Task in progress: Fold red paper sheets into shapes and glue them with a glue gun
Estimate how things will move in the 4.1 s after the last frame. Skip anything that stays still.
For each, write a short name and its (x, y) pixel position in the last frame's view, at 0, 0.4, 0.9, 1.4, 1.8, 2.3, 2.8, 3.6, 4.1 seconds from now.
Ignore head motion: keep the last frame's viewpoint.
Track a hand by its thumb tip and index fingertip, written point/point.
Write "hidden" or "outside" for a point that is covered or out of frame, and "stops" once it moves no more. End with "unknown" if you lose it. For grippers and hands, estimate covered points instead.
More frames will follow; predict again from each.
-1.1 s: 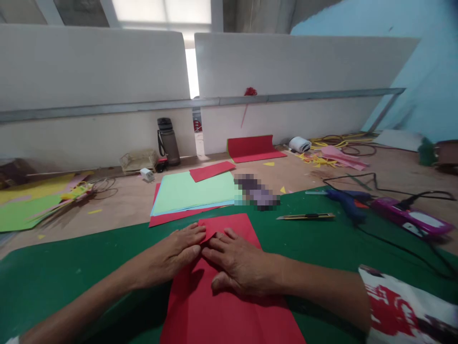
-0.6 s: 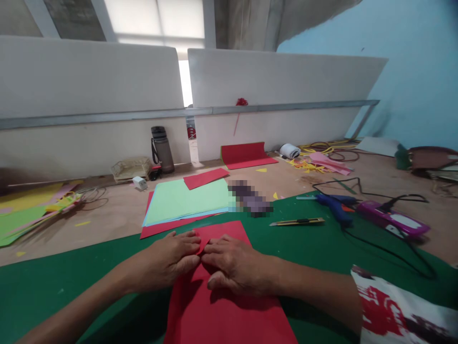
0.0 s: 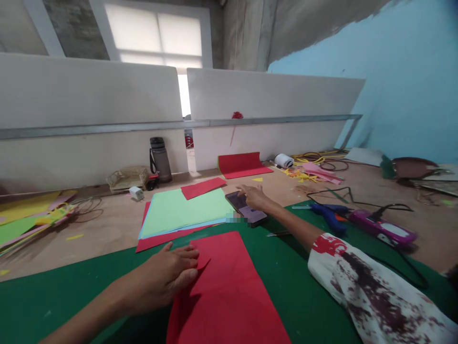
left hand: (200, 269)/(204, 280) (200, 269)/(203, 278) (199, 273)/(205, 276) (201, 273)/(199, 291) (202, 276)/(201, 291) (203, 281)/(207, 286) (193, 285)/(206, 273) stops
right hand: (237, 196)/(236, 189) (244, 193)/(238, 186) (212, 302)/(215, 297) (216, 279)/(219, 277) (217, 269)/(219, 269) (219, 265)/(221, 248) (236, 246)/(241, 227) (230, 255)/(235, 251) (231, 259)/(237, 254)

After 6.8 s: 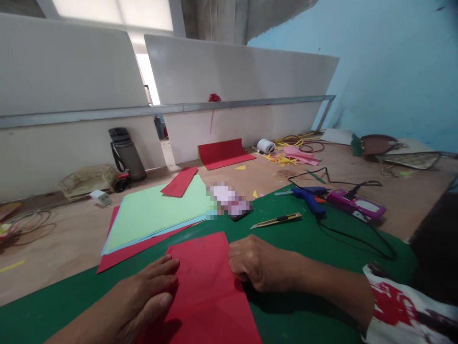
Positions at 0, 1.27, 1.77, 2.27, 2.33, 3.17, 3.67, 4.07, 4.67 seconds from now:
black smartphone: (230, 201) (230, 201) (228, 200) (229, 201) (229, 202) (216, 193) (214, 193) stops
right hand: (250, 270)/(251, 279) (252, 219)/(247, 225) (235, 186)/(235, 184) (233, 183)/(231, 182) (231, 186)/(230, 185) (226, 188)/(225, 194) (226, 190)/(225, 196) (224, 192)/(221, 195) (225, 194)/(219, 195)

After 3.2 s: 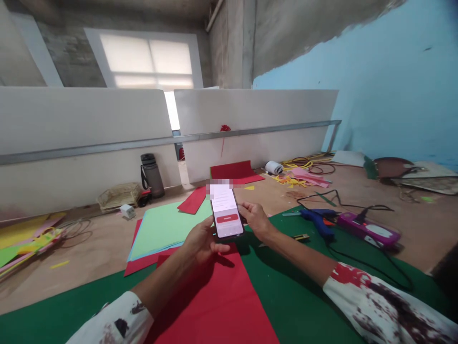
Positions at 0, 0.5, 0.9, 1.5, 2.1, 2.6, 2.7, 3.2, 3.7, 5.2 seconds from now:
left hand: (220, 216)/(228, 215) (218, 214)/(227, 213) (224, 225)/(222, 214) (210, 213)/(224, 214) (218, 218)/(226, 217) (221, 218)/(231, 219) stops
right hand: (234, 207)/(234, 212) (234, 208)/(233, 214) (232, 210)/(230, 213) (233, 212)/(228, 213) (233, 212)/(230, 207) (231, 211)/(231, 199) stops

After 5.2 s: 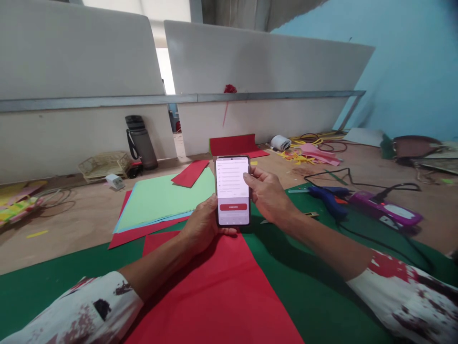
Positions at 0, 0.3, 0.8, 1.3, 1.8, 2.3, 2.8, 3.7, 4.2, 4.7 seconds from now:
right hand: (240, 173)/(240, 171) (238, 182)/(238, 169) (237, 181)/(238, 169) (233, 185)/(238, 171) (242, 172)/(237, 171) (238, 199)/(236, 182) (237, 195)/(237, 183) (244, 183)/(235, 181) stops

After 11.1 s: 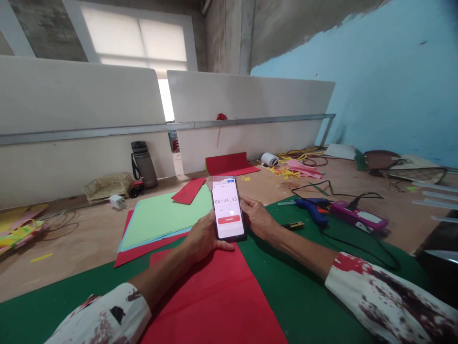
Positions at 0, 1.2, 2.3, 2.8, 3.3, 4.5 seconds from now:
black smartphone: (228, 209) (230, 208) (234, 194) stops
large creased red paper sheet: (206, 303) (206, 303) (206, 303) (206, 303) (206, 305) (202, 287)
left hand: (220, 209)/(232, 209) (222, 211)/(233, 210) (221, 215)/(223, 209) (198, 211)/(205, 208) (161, 309)/(172, 265) outside/(201, 306)
right hand: (236, 201)/(230, 197) (235, 199)/(233, 200) (237, 176)/(235, 176) unknown

